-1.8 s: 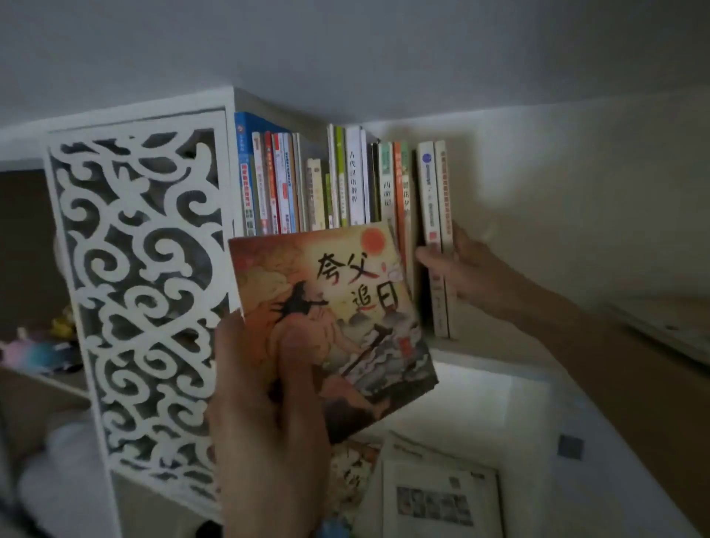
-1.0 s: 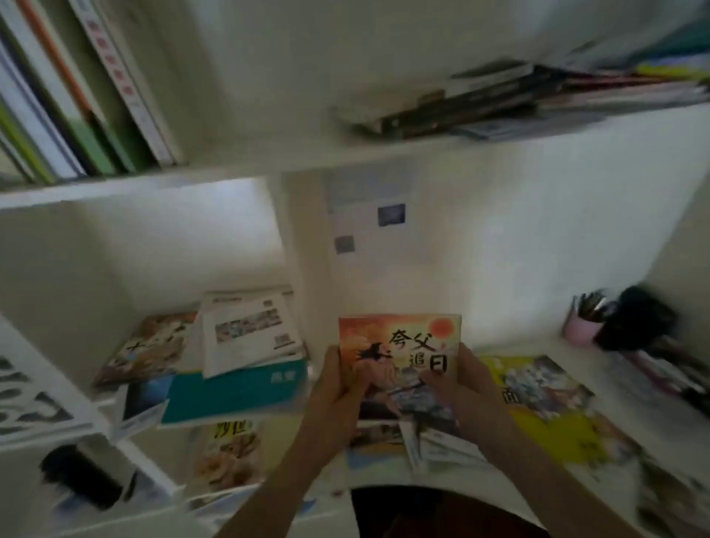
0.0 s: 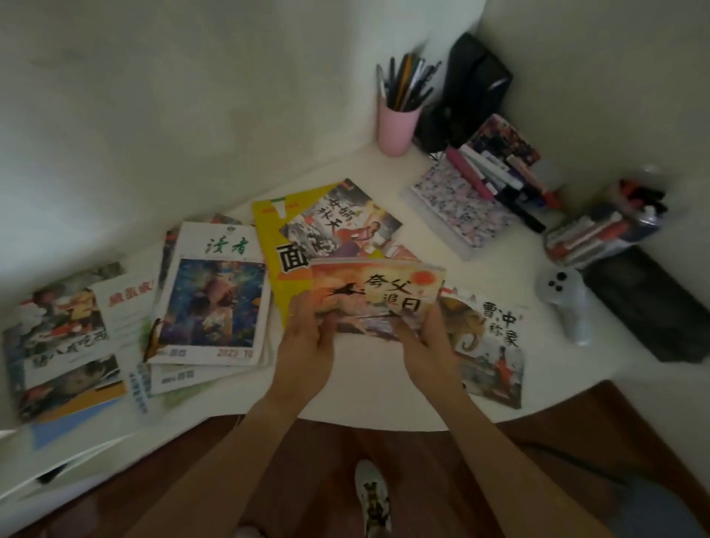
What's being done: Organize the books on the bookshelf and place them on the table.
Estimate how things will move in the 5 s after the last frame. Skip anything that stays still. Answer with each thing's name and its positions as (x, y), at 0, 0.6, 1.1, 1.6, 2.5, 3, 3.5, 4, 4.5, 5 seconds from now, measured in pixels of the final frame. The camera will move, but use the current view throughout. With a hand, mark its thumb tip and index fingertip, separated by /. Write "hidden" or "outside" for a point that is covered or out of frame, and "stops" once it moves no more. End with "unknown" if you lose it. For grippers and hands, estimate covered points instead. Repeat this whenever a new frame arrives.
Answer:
orange picture book with red sun: (373, 297) (486, 349) (473, 370) (473, 370) (473, 370) (473, 370) (473, 370) (473, 370) (473, 370) hidden
picture books with purple-robed woman cover: (342, 225) (340, 229) (330, 243) (340, 260) (309, 263) (319, 286) (269, 276) (266, 300) hidden hidden
picture book with orange butterfly figures: (405, 255) (405, 255) (397, 280) (400, 293) (413, 232) (393, 221) (318, 292) (319, 314) (339, 330) (489, 378)
left hand: (333, 309)/(323, 295) (401, 289)/(384, 268) (338, 274)/(341, 247) (374, 295)/(355, 278) (296, 270)/(276, 256) (287, 297)/(282, 287) (290, 309)/(283, 283) (286, 328)/(285, 303) (327, 338)/(297, 312) (441, 374)/(427, 368)
right hand: (395, 315)/(412, 288) (513, 370)/(539, 361) (402, 283)/(422, 270) (407, 274)/(421, 257) (433, 214)/(436, 208) (429, 215)/(441, 209) (340, 296)/(350, 286) (353, 310)/(378, 280) (370, 329)/(379, 325) (512, 376)/(526, 366)

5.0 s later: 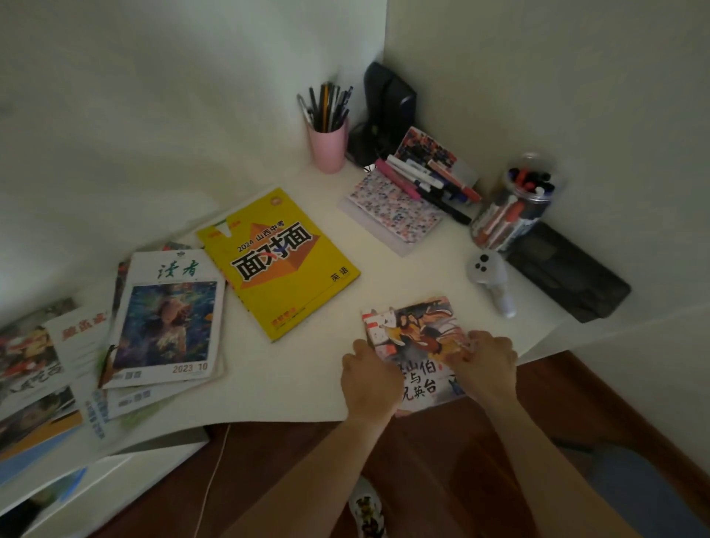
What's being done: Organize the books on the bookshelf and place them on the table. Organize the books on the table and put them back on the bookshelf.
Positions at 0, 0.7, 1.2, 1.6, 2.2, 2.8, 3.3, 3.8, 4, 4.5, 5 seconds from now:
picture book with orange butterfly figures: (422, 353) (430, 310) (416, 319) (416, 312) (408, 332) hidden hidden hidden hidden hidden hidden
left hand: (382, 357)/(371, 355) (408, 324)/(397, 298) (410, 297)/(389, 297) (398, 330)/(386, 327) (362, 338)/(340, 320) unknown
right hand: (449, 351)/(464, 342) (441, 327)/(448, 300) (433, 330)/(433, 302) (430, 320)/(447, 310) (430, 323)/(450, 310) unknown

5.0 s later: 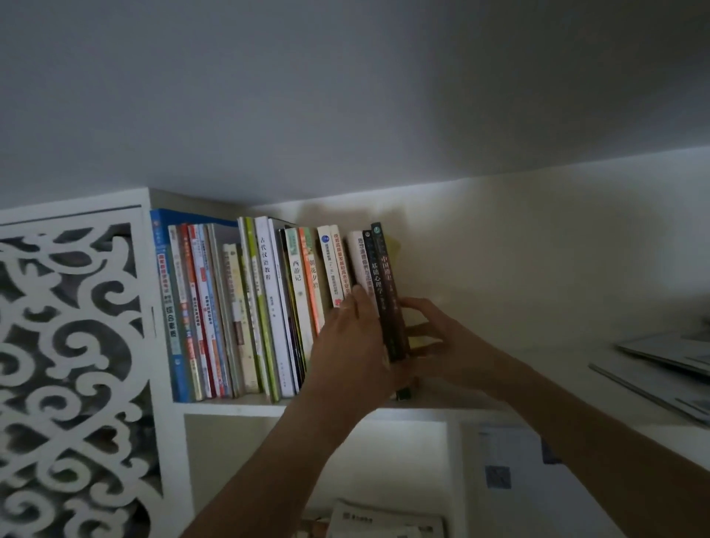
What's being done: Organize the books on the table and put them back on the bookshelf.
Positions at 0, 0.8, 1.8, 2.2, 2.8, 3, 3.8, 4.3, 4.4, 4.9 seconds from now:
white and teal workbook: hidden hidden outside outside (489, 278) (451, 290) (25, 356) (64, 343) (58, 344) (45, 380)
left hand: (415, 361)/(370, 278) (385, 356)/(365, 291) outside outside (469, 335)/(452, 282) (453, 332)/(430, 289) outside (7, 419)/outside (4, 418)/outside outside
right hand: (395, 371)/(393, 301) (393, 390)/(398, 321) outside outside (500, 337)/(491, 296) (465, 357)/(453, 330) (167, 377)/(197, 313) (157, 359)/(197, 284) (167, 367)/(197, 282) (171, 364)/(179, 308)

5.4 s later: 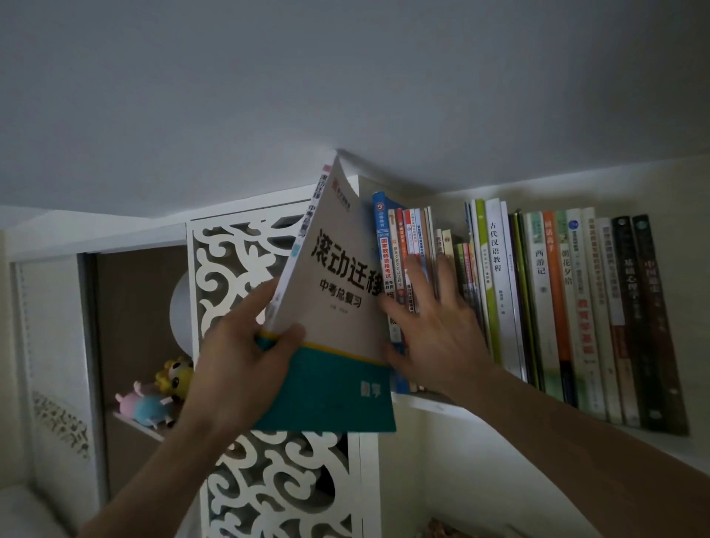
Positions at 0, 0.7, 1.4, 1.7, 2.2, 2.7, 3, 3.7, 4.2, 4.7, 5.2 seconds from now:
white and teal workbook: (335, 305) (349, 274) (366, 246) (364, 238) (372, 293) stops
left hand: (300, 326)/(299, 286) (334, 322)/(315, 285) (396, 275)/(360, 238) (400, 282)/(358, 242) (565, 344)/(523, 282) outside/(686, 306) outside outside outside outside outside
right hand: (385, 345)/(388, 296) (392, 347)/(395, 306) (407, 369)/(412, 294) (414, 363)/(407, 291) (552, 386)/(648, 274) (688, 421)/(691, 305) outside unknown

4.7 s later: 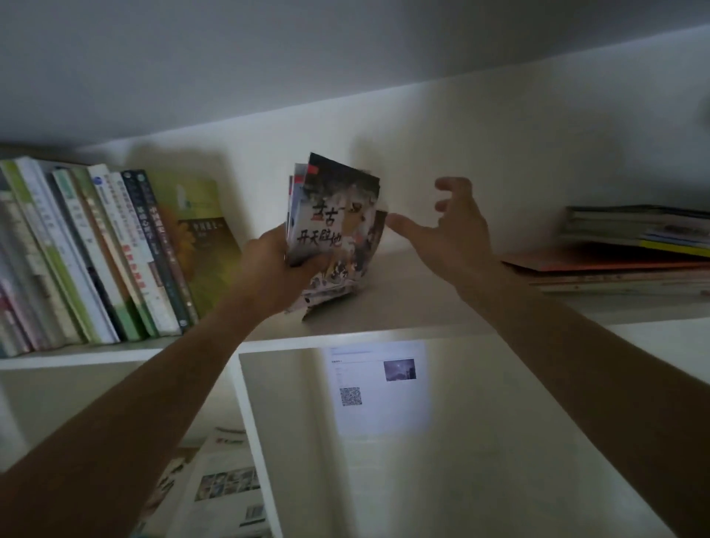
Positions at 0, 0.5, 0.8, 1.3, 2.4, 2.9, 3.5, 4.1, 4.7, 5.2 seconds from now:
picture book stack with dark giant cover: (335, 233) (327, 248) (336, 263) (366, 256) (384, 249) (368, 257) (351, 255) outside outside outside
left hand: (329, 255)/(316, 238) (292, 275)/(278, 252) (257, 249)/(269, 245) (249, 257)/(259, 244) (232, 253)/(239, 236) (235, 246)/(255, 244) (297, 282)/(279, 258) outside outside outside
right hand: (384, 215)/(432, 183) (296, 249)/(304, 248) (327, 262)/(330, 252) (368, 250)/(375, 253) (391, 247)/(399, 251) (342, 265)/(360, 248) (334, 272)/(344, 264) outside outside outside

